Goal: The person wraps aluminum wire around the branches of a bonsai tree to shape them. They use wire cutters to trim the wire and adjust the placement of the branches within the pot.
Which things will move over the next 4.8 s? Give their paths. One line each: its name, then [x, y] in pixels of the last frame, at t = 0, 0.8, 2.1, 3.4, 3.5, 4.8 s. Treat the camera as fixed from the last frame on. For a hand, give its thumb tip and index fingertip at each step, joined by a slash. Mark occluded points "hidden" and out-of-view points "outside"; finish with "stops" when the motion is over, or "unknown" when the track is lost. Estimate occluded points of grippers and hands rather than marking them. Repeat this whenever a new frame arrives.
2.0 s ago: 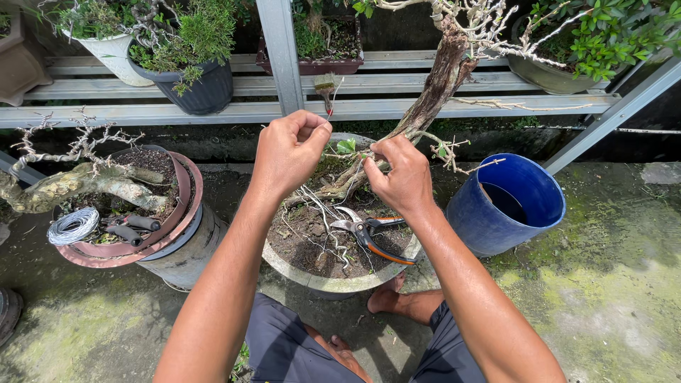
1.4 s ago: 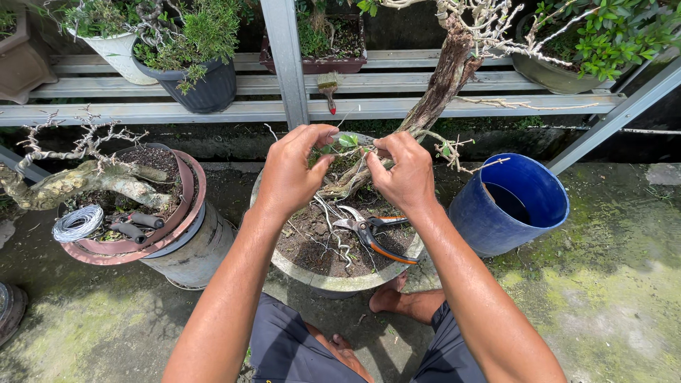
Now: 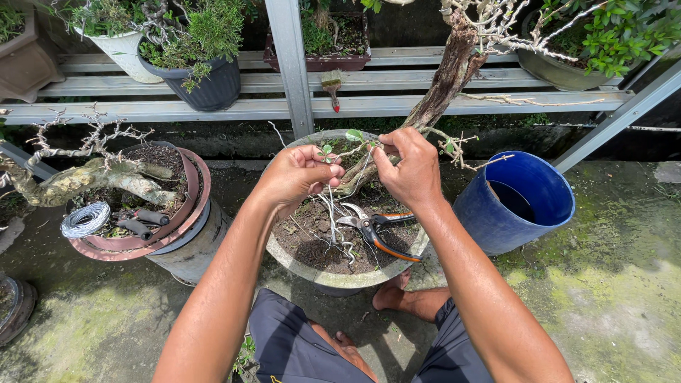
thin aluminum wire strand: [334, 181] [353, 160] [348, 158] [348, 152] [347, 151] [359, 142]
thin leafy bonsai branch: [349, 151] [348, 153] [348, 155] [346, 147] [345, 147] [369, 124]
left hand: [341, 170]/[332, 165] [335, 150]/[333, 160] [322, 158]/[319, 158] [329, 153]/[327, 162] [332, 152]/[333, 161] [351, 133]/[364, 99]
right hand: [376, 149]/[379, 141] [375, 151]/[378, 144] [372, 153]/[377, 146] [375, 148]/[378, 141] [374, 149]/[378, 141] [361, 165]/[367, 155]

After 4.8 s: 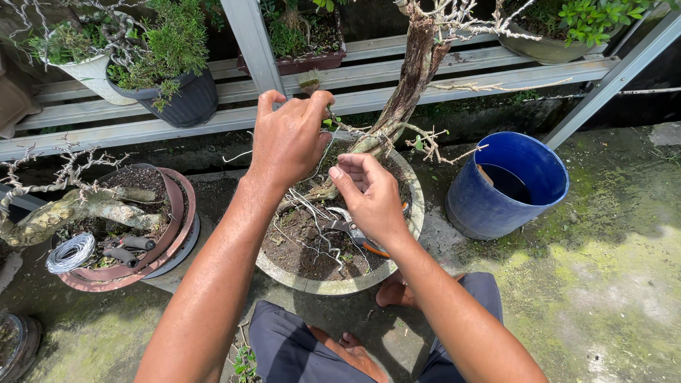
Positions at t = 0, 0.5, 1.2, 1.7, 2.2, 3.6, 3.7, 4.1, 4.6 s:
thin aluminum wire strand: [330, 147] [336, 150] [341, 165] [367, 166] [369, 164] [364, 150] [365, 149] [361, 145] [358, 141]
thin leafy bonsai branch: [338, 127] [340, 131] [342, 141] [337, 145] [341, 138] [345, 142] stops
left hand: [322, 137]/[328, 102] [324, 137]/[331, 123] [332, 147]/[336, 138] [342, 155]/[336, 134] [349, 120]/[339, 138] [359, 137]/[359, 152] [358, 137]/[360, 152] [356, 141]/[356, 151] [353, 142]/[353, 152]
right hand: [334, 171]/[339, 159] [334, 178]/[332, 160] [350, 200]/[333, 194] [390, 197]/[379, 189] [400, 202]/[388, 186] [379, 164]/[371, 160] [383, 161]/[379, 159] [384, 172]/[376, 162] [381, 145]/[390, 154]

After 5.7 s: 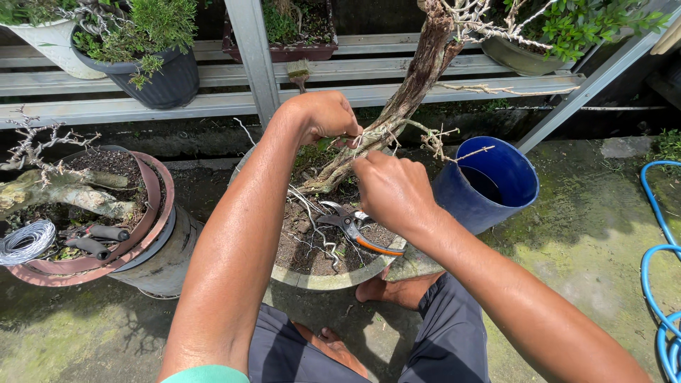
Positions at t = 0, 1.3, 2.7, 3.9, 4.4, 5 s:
thin aluminum wire strand: [361, 144] [362, 153] [357, 124] [366, 134] [362, 139] [358, 139]
thin leafy bonsai branch: [346, 138] [365, 136] hidden [345, 132] [342, 143] [338, 144]
right hand: [368, 177]/[364, 177] [370, 187]/[371, 192] [371, 118]/[383, 125] [374, 139]/[380, 122] [369, 132]/[378, 124] [367, 135]/[377, 126]

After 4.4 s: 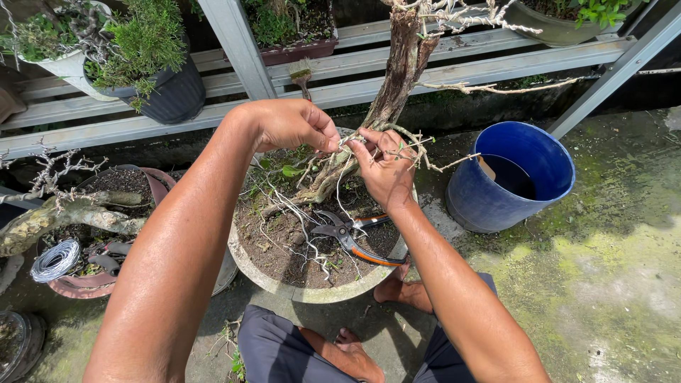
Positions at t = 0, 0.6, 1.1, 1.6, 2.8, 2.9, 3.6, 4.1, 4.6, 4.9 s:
thin aluminum wire strand: [344, 149] [337, 150] [341, 148] [342, 147] [332, 143] [332, 142] [330, 141] [335, 139] [334, 142] [333, 144]
thin leafy bonsai branch: [322, 155] [316, 158] [320, 156] [328, 150] [329, 142] [329, 142] [328, 141] [331, 140] [325, 143] [319, 150]
left hand: [336, 150]/[335, 149] [328, 154]/[328, 160] [330, 157]/[332, 156] [325, 157]/[335, 153] [319, 150]/[323, 144] [318, 149]/[322, 142] [319, 144]/[325, 137] [325, 142]/[334, 132] [312, 124]/[307, 129] [314, 146]/[323, 149]

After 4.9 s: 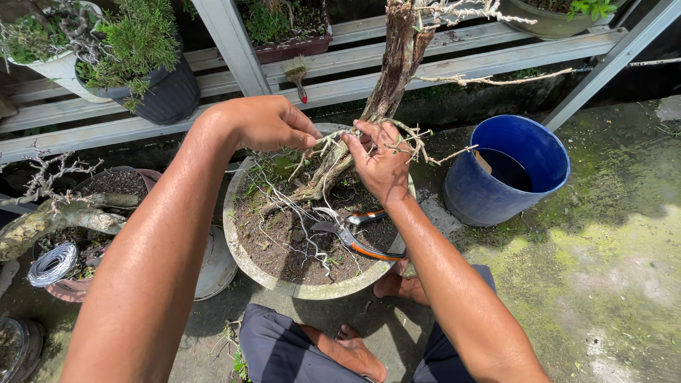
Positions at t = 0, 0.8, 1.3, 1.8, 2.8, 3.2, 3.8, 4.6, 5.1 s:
thin aluminum wire strand: [332, 139] [337, 133] [332, 136] [338, 139] [326, 148] [327, 146] [308, 147] [312, 142] [305, 149]
thin leafy bonsai branch: [318, 146] [326, 138] [323, 140] [325, 142] [305, 143] [306, 142] [289, 147] [302, 142] [293, 149]
left hand: [312, 142]/[321, 145] [316, 147]/[324, 140] [310, 147]/[319, 140] [319, 127]/[325, 100] [303, 143]/[312, 143] [313, 158]/[309, 142] [282, 147]/[295, 144] [291, 130]/[307, 134] [282, 149]/[297, 151]
right hand: [346, 136]/[353, 126] [348, 132]/[355, 123] [346, 138]/[362, 115] [359, 158]/[379, 133] [349, 154]/[344, 161] [352, 165]/[350, 164] [315, 125]/[319, 144] [313, 151]/[314, 142] [311, 144]/[312, 140]

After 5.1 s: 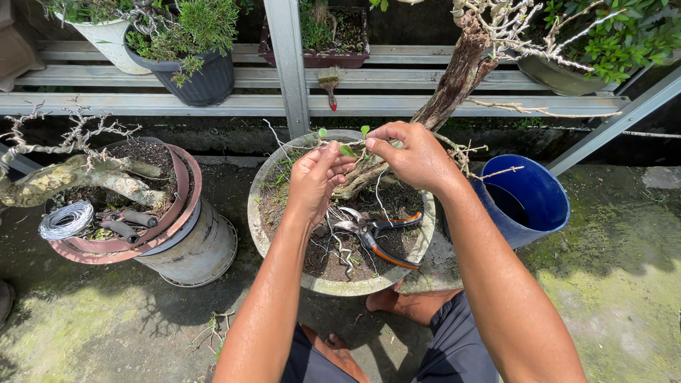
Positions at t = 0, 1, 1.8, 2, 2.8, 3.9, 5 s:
thin aluminum wire strand: [358, 147] [352, 144] [353, 140] [352, 141] [360, 145] [385, 147] [391, 144]
thin leafy bonsai branch: [347, 145] [345, 142] [349, 138] [349, 139] [346, 141] [367, 144] [376, 148]
left hand: [334, 143]/[345, 149] [332, 148]/[333, 131] [332, 134]/[325, 138] [330, 134]/[325, 139] [294, 120]/[289, 111] [368, 135]/[368, 142] [379, 153]/[385, 151]
right hand: [367, 142]/[365, 140] [368, 144]/[363, 142] [364, 148]/[362, 140] [363, 147]/[362, 139] [389, 134]/[375, 123] [403, 167]/[411, 162] [398, 140]/[402, 137]

